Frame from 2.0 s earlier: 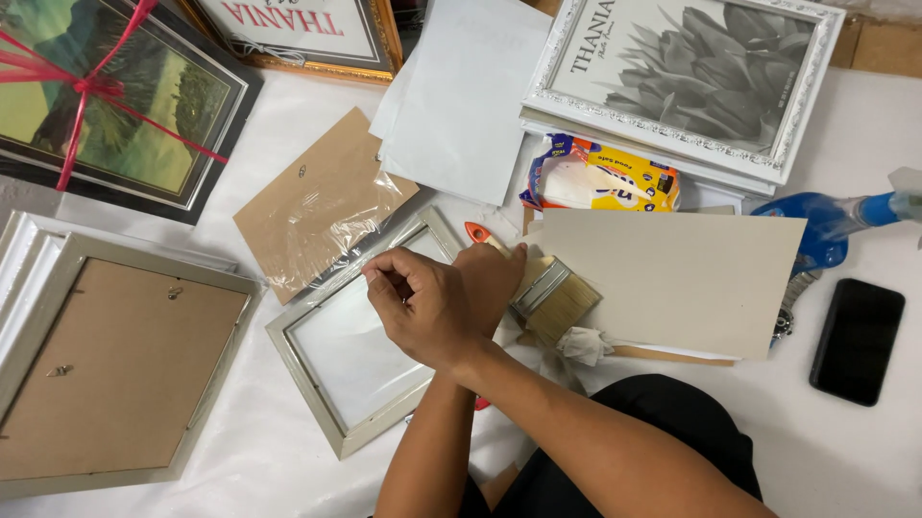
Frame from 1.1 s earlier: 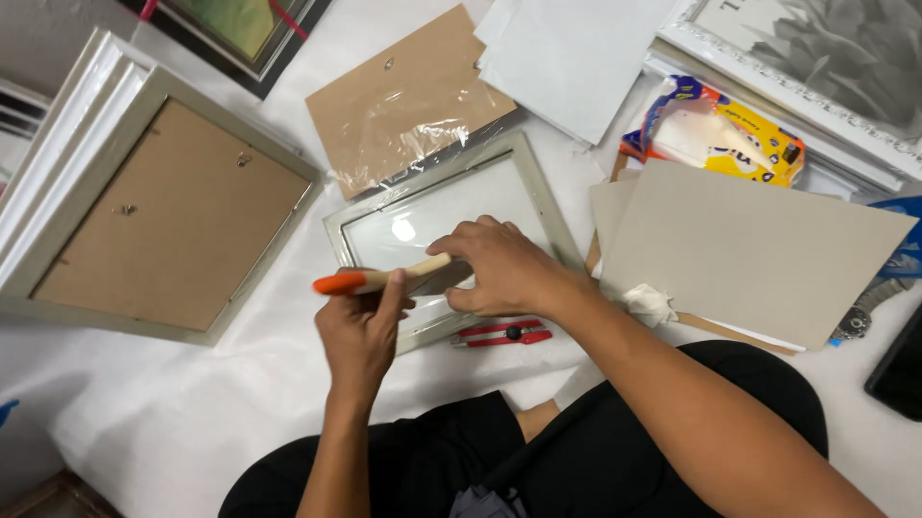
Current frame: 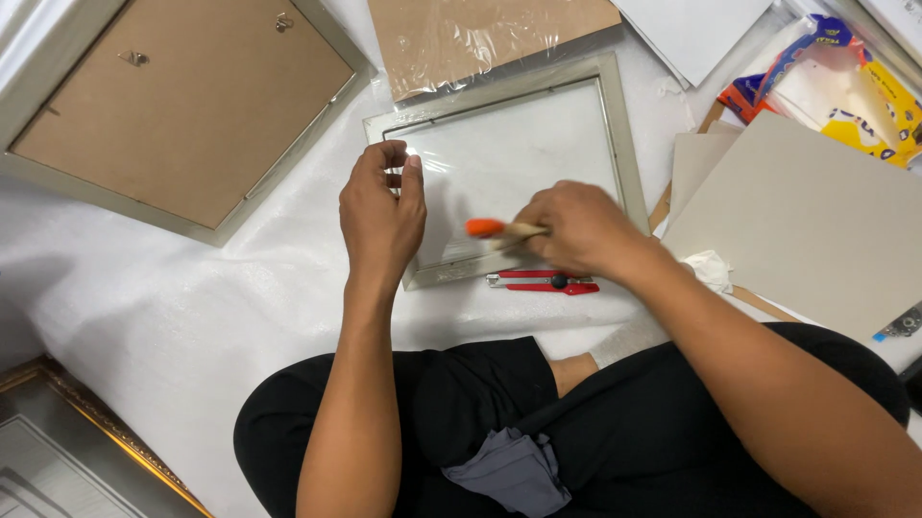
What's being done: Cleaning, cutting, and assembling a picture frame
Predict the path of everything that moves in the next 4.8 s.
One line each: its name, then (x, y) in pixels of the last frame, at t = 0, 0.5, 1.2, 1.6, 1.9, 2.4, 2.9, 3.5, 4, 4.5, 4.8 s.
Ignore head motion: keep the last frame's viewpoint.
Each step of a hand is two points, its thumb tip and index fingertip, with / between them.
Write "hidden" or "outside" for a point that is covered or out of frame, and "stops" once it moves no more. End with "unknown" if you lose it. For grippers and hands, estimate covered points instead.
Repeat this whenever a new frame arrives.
paintbrush with orange-tipped wooden handle: (519, 233) (553, 194) (526, 214) (427, 205) (548, 194) (424, 186) (538, 192) (516, 187) (527, 179) (530, 157) (521, 142)
left hand: (410, 160)/(404, 153) (455, 203)/(469, 158) (535, 236)/(512, 236) (427, 226)/(405, 238) (546, 221)/(545, 191) (417, 210)/(400, 212) (544, 210)/(533, 218) (526, 199)/(517, 206) (517, 177)/(514, 166) (523, 158)/(519, 143) (515, 134)/(511, 123)
right hand: (530, 247)/(520, 241) (570, 206)/(573, 195) (618, 131)/(596, 117) (607, 127)/(590, 119) (602, 132)/(587, 121) (602, 131)/(587, 124) (603, 133)/(586, 126) (529, 221)/(514, 165) (593, 148)/(592, 96) (634, 101)/(630, 78) (631, 92)/(628, 75)

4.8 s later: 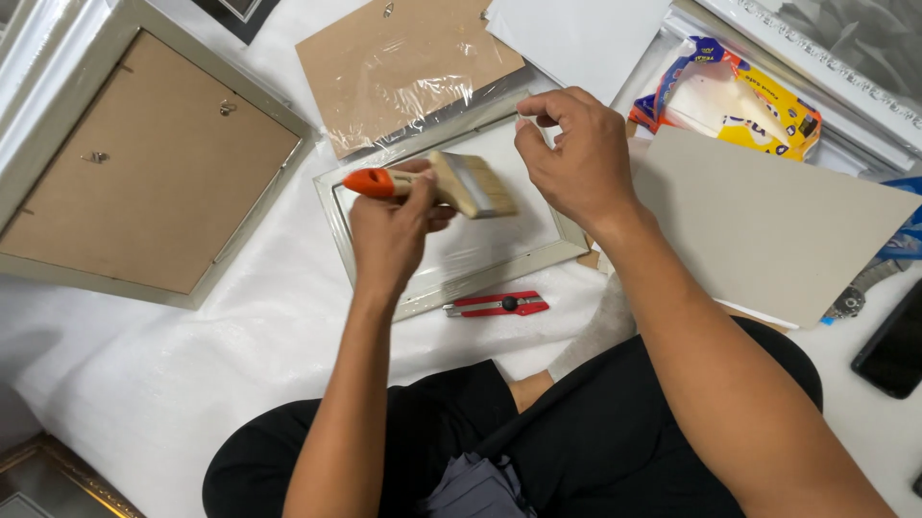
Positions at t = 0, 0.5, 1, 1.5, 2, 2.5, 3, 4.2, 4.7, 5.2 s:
paintbrush with orange-tipped wooden handle: (439, 183) (359, 239) (422, 202) (417, 183) (505, 166) (456, 174) (358, 219) (450, 262) (474, 246) (404, 226)
left hand: (430, 177)/(430, 166) (347, 241)/(346, 227) (411, 204)/(405, 191) (399, 183)/(393, 172) (530, 176)/(515, 165) (462, 188)/(446, 174) (373, 225)/(350, 219) (437, 249)/(438, 256) (476, 254)/(457, 236) (409, 241)/(390, 218)
right hand: (525, 127)/(522, 112) (522, 121)/(516, 106) (521, 123)/(514, 112) (529, 114)/(517, 103) (535, 106)/(525, 101) (536, 105)/(524, 101) (538, 106)/(525, 99) (542, 100)/(530, 95) (533, 108)/(521, 105) (530, 107)/(521, 108)

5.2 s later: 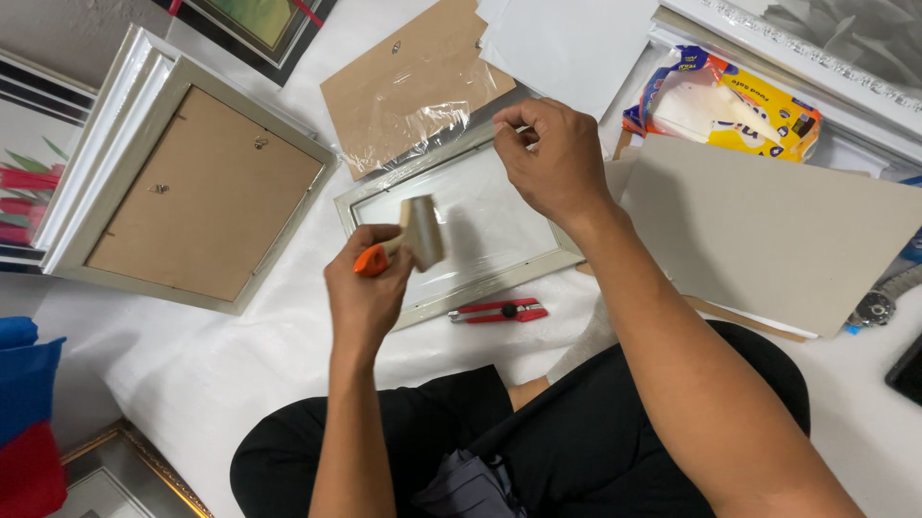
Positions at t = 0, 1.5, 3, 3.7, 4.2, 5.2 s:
paintbrush with orange-tipped wooden handle: (408, 240) (363, 274) (435, 197) (469, 243) (451, 245) (451, 236)
left hand: (411, 254)/(396, 234) (352, 277)/(360, 264) (426, 199)/(422, 189) (461, 248)/(458, 234) (444, 251)/(441, 238) (442, 235)/(434, 224)
right hand: (506, 130)/(500, 131) (501, 141)/(495, 142) (519, 128)/(508, 128) (515, 129)/(506, 131) (507, 137)/(498, 136) (495, 174)/(496, 150)

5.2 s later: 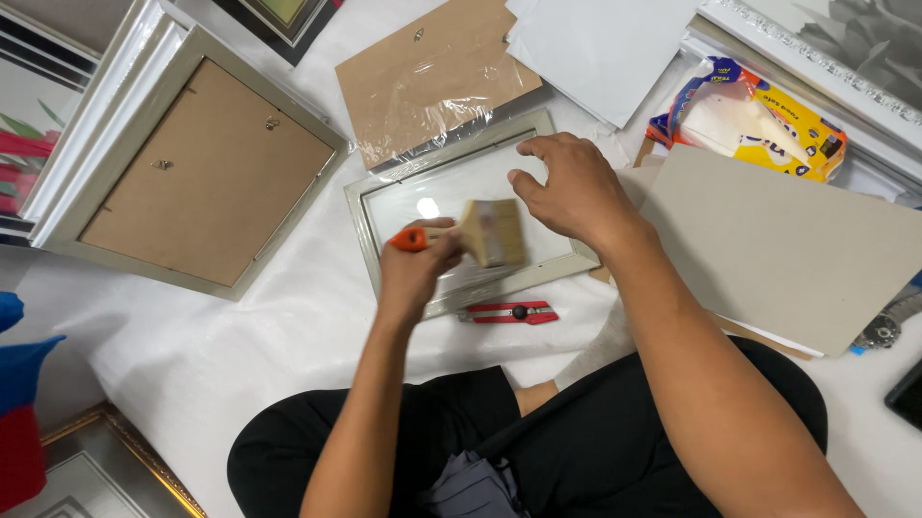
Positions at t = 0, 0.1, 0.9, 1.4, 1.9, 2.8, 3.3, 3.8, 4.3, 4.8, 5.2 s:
paintbrush with orange-tipped wooden handle: (467, 235) (406, 243) (378, 230) (481, 207) (516, 152) (380, 261) (369, 226) (468, 242) (644, 124) (659, 144) (659, 144)
grey cardboard sheet: (775, 248) (775, 248) (775, 248) (775, 248) (775, 248) (775, 248) (775, 248) (775, 248) (775, 248) (840, 278) (860, 303)
left hand: (459, 233)/(451, 221) (397, 240)/(386, 230) (368, 229)/(359, 219) (475, 213)/(465, 202) (518, 145)/(505, 160) (372, 261)/(372, 251) (358, 225)/(351, 216) (441, 230)/(441, 218) (417, 210)/(429, 207) stops
right hand: (521, 176)/(522, 152) (522, 178)/(524, 154) (523, 176)/(521, 154) (561, 144)/(552, 134) (555, 145)/(545, 137) (546, 153)/(539, 145) (519, 180)/(517, 159) (492, 254)/(503, 233) (650, 147)/(668, 131) (698, 144)/(702, 126) (759, 181)/(779, 146)

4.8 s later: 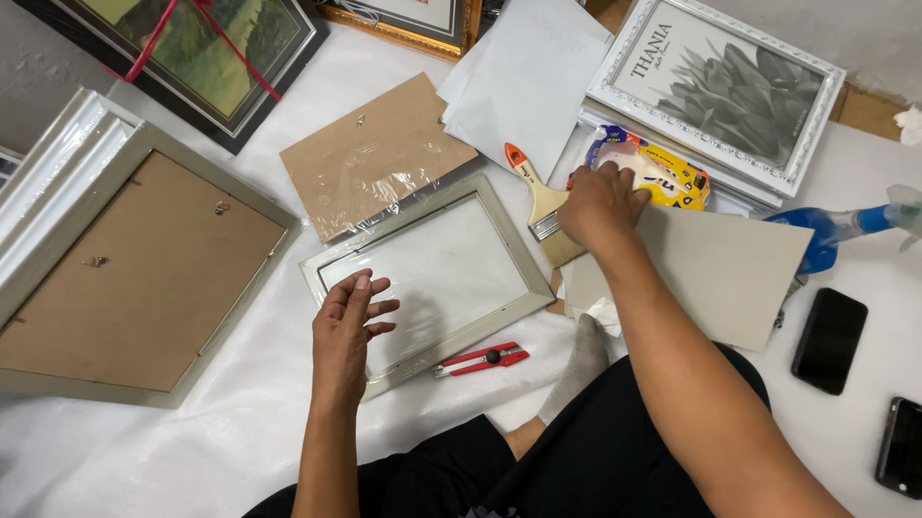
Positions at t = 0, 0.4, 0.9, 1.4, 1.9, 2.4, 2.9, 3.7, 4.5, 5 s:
grey cardboard sheet: (699, 276) (712, 291) (708, 297) (729, 248) (400, 290) (358, 258) (376, 272) (392, 275) stops
left hand: (365, 277)/(369, 273) (362, 279)/(367, 275) (346, 284)/(354, 280) (339, 287)/(349, 277) (376, 284)/(386, 277) (309, 280)/(316, 275) (323, 306)/(313, 292) (346, 343)/(303, 315) (350, 336)/(314, 324) (350, 336)/(313, 325)
right hand: (579, 200)/(578, 187) (626, 223)/(632, 196) (646, 235)/(655, 204) (646, 170)/(637, 170) (437, 239)/(435, 227) (472, 225)/(493, 188) (452, 262)/(470, 236) (462, 288)/(470, 261) stops

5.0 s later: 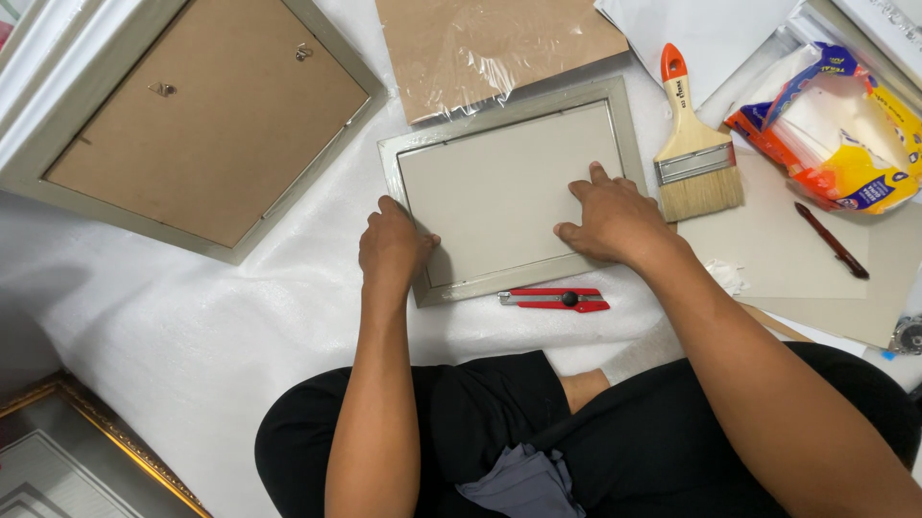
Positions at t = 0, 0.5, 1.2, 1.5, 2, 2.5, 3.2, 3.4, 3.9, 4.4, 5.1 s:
grey cardboard sheet: (514, 194) (513, 194) (512, 196) (514, 196) (510, 194) (510, 195) (509, 195) (511, 191) (512, 191) (522, 186) (536, 173)
left hand: (432, 241)/(395, 219) (432, 242)/(395, 220) (430, 242)/(393, 220) (431, 243)/(394, 220) (428, 242)/(391, 220) (427, 243)/(392, 220) (481, 245)/(457, 175) (492, 245)/(465, 181) (495, 241)/(461, 180) (438, 115)/(420, 102) (418, 30)/(400, 28)
right hand: (567, 226)/(578, 188) (567, 226)/(578, 190) (570, 228)/(579, 193) (568, 229)/(579, 194) (568, 230)/(577, 195) (567, 229)/(576, 194) (551, 222)/(557, 167) (544, 221)/(554, 166) (545, 226)/(557, 169) (538, 226)/(547, 185) (542, 214)/(547, 173)

